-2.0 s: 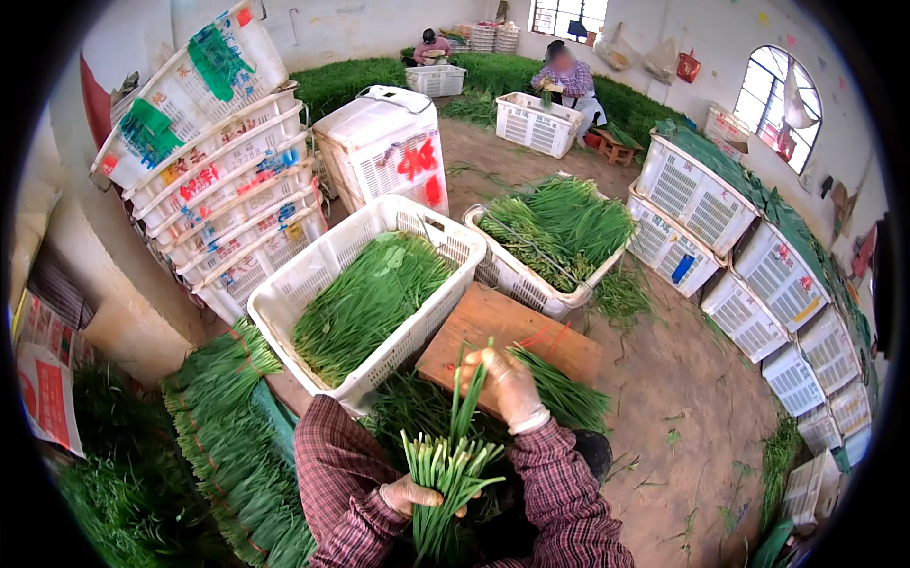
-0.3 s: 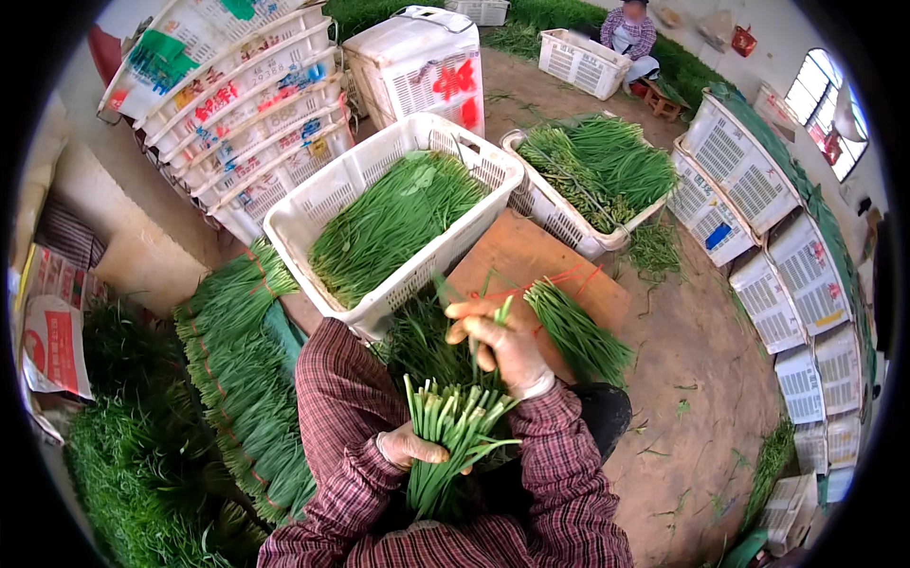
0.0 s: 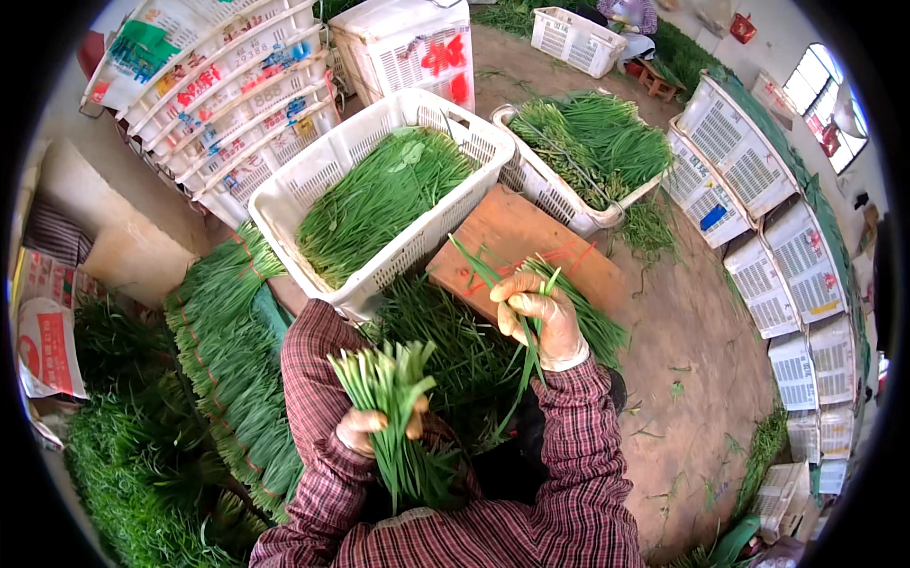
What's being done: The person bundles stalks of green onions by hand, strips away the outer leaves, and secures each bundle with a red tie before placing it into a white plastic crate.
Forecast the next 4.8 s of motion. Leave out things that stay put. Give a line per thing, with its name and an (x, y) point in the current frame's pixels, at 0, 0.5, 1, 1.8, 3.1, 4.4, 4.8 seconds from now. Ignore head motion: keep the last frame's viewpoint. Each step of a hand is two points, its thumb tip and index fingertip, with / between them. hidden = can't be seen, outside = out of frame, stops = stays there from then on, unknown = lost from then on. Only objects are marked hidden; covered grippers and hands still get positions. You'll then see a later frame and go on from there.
bunch of green onions: (395, 419) (409, 393) (426, 391) (437, 389) (439, 395) (432, 380) (434, 384)
left hand: (378, 424)/(416, 376) (382, 371)/(414, 323) (418, 374)/(436, 346) (439, 371)/(448, 344) (436, 384)/(450, 352) (405, 358)/(423, 345) (399, 353)/(421, 343)
right hand: (521, 295)/(497, 297) (456, 398)/(440, 404) (475, 325)/(449, 325) (473, 320)/(462, 307) (455, 338)/(455, 329) (432, 406)/(427, 387) (438, 415)/(428, 394)

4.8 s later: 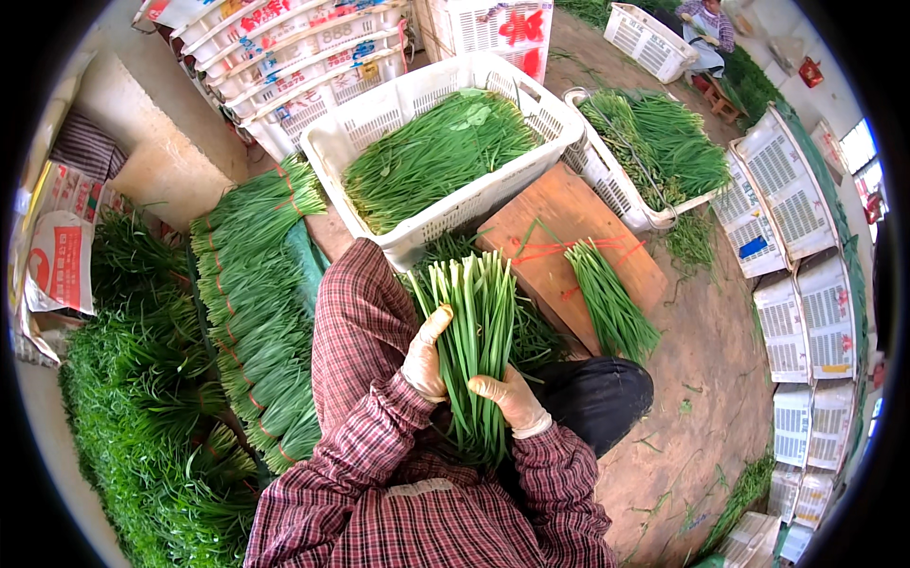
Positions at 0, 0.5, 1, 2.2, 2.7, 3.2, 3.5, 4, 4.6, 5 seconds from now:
bunch of green onions: (473, 348) (472, 357) (506, 360) (519, 363) (513, 365) (525, 369) (532, 375) (532, 375) (518, 372) (516, 362)
left hand: (446, 309)/(468, 303) (439, 311)/(465, 296) (460, 314)/(460, 284) (466, 312)/(472, 277) (457, 293)/(457, 270) (403, 238)/(400, 222) (403, 231)/(402, 222) (509, 334)/(515, 328) (436, 275)/(438, 271) (408, 253)/(409, 259)
right hand: (472, 380)/(462, 358) (449, 405)/(450, 370) (488, 404)/(483, 385) (505, 410)/(493, 396) (498, 412)/(488, 393) (511, 420)/(496, 400) (522, 433)/(501, 411) (517, 430)/(493, 391) (506, 425)/(489, 389) (494, 398)/(494, 384)

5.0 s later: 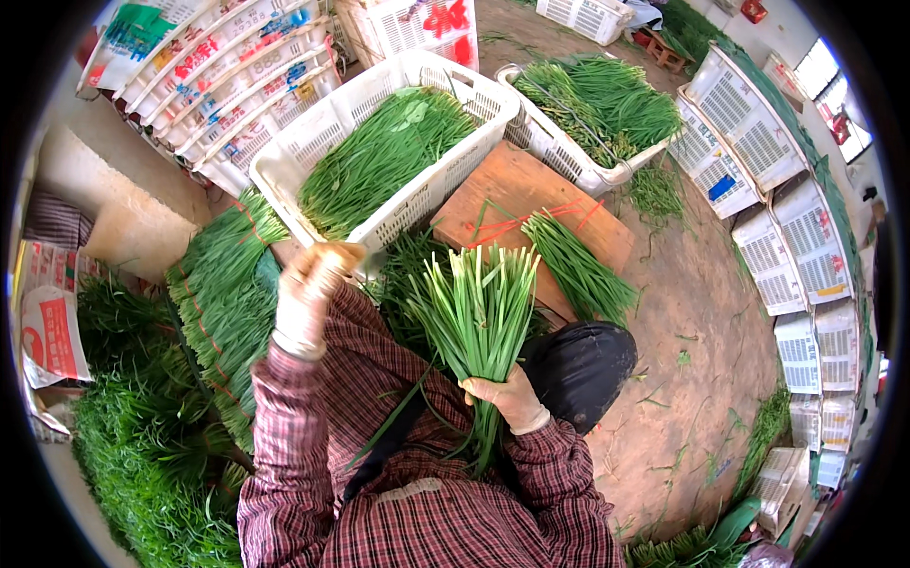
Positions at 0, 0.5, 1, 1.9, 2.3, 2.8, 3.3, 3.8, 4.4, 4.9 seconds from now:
bunch of green onions: (483, 344) (485, 339) (488, 339) (484, 344) (490, 342) (495, 336) (494, 340) (497, 333) (469, 351) (459, 354)
left hand: (346, 257)/(350, 262) (465, 331)/(448, 315) (439, 316)/(429, 308) (431, 303)/(445, 302) (340, 255)/(356, 252) (405, 314)/(390, 279) (476, 317)/(474, 301) (407, 342)/(413, 327) (454, 339)/(465, 305) (446, 332)/(454, 307)
right hand: (469, 384)/(465, 370) (462, 379)/(465, 355) (466, 373)/(467, 357) (465, 375)/(468, 357) (468, 377)/(469, 364) (471, 370)/(471, 355) (467, 373)/(473, 350) (476, 370)/(476, 355) (458, 399)/(450, 378) (462, 381)/(467, 341)

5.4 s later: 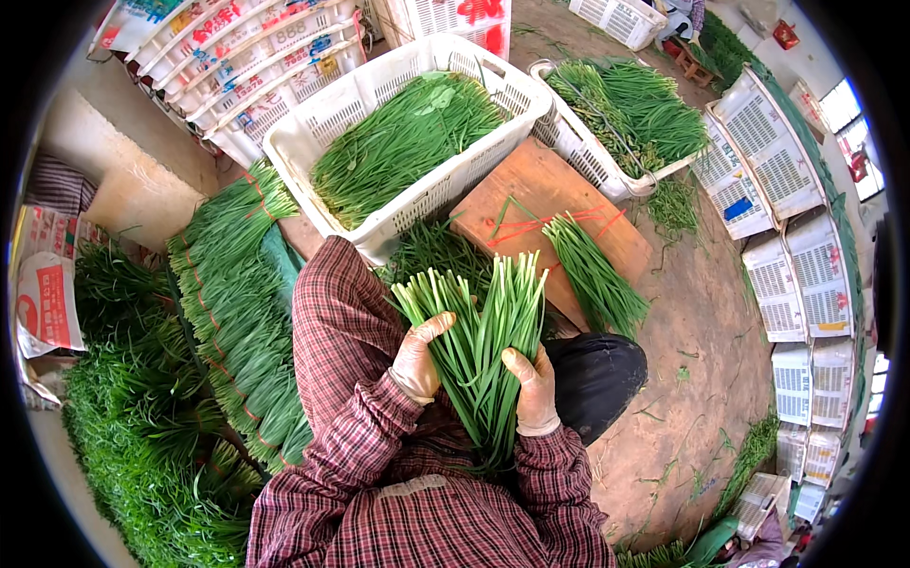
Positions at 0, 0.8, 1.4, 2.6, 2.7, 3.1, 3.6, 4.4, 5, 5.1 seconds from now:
bunch of green onions: (481, 362) (470, 361) (470, 366) (473, 381) (474, 384) (477, 383) (477, 378) (465, 366) stops
left hand: (450, 319)/(467, 303) (424, 312)/(452, 299) (458, 337)/(468, 313) (483, 371)/(501, 337) (484, 374)/(508, 345) (490, 358)/(496, 333) (490, 359)/(493, 322) (462, 329)/(483, 310) (462, 323)/(480, 302) (471, 337)/(489, 311)
right hand: (509, 351)/(506, 330) (487, 370)/(485, 353) (487, 368)/(498, 344) (496, 332)/(497, 296) (484, 329)/(481, 300) (481, 331)/(486, 304) (478, 329)/(486, 311) (569, 317)/(574, 298) (499, 318)/(512, 263) (481, 320)/(489, 255)

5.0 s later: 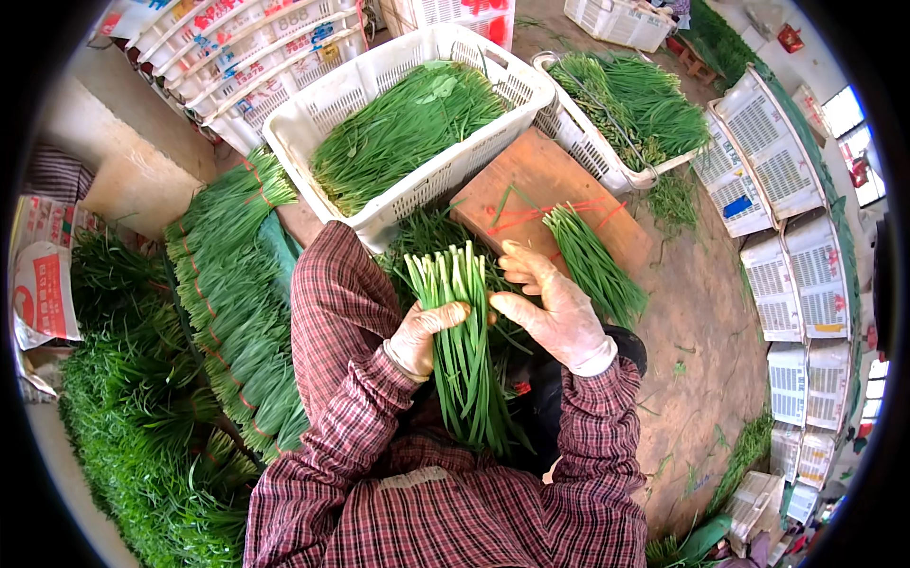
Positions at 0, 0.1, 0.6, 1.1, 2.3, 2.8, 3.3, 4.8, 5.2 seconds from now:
bunch of green onions: (462, 345) (467, 350) (476, 369) (480, 375) (481, 392) (497, 347) (503, 334) (503, 346) (474, 360)
left hand: (464, 308)/(481, 288) (473, 322)/(491, 297) (479, 339)/(509, 327) (463, 327)/(505, 330) (488, 367)/(508, 349) (434, 276)/(460, 260) (465, 264)/(470, 220) (516, 342)/(542, 288) (489, 342)/(507, 302)
right hand: (502, 304)/(515, 249) (483, 304)/(493, 240) (474, 297)/(457, 272) (489, 302)/(471, 289) (480, 322)/(488, 317) (496, 243)/(516, 243) (497, 230)/(518, 230) (462, 234)/(488, 224) (514, 208)/(508, 196)

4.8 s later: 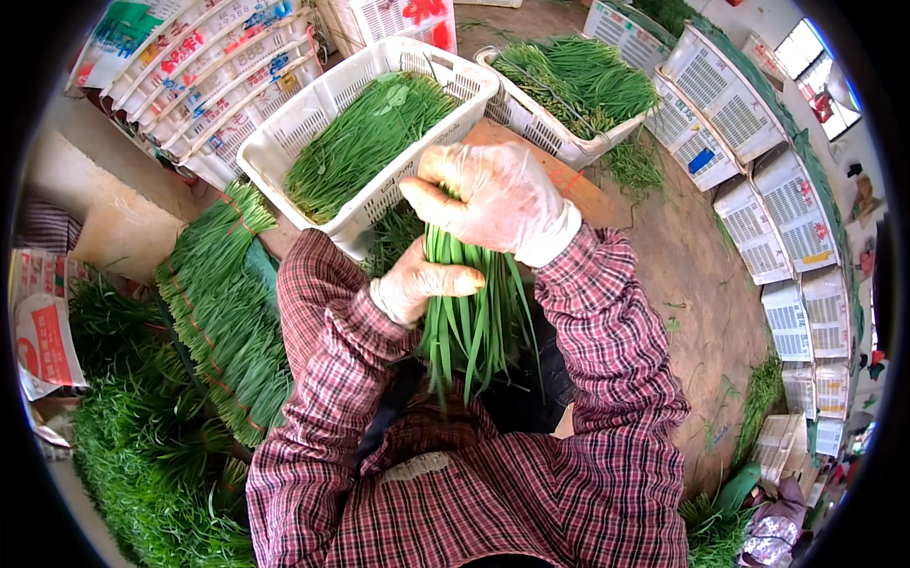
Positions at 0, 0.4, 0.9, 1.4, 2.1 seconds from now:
bunch of green onions: (466, 291) (449, 319) (457, 328) stops
left hand: (476, 283)/(497, 240) (458, 297)/(473, 265) (464, 313)/(470, 277) (451, 309)/(467, 278) (469, 314)/(469, 277)
right hand: (412, 196)/(434, 187) (458, 175)/(455, 170) (447, 280)/(454, 230) (452, 267)/(459, 214) (444, 257)/(445, 212)

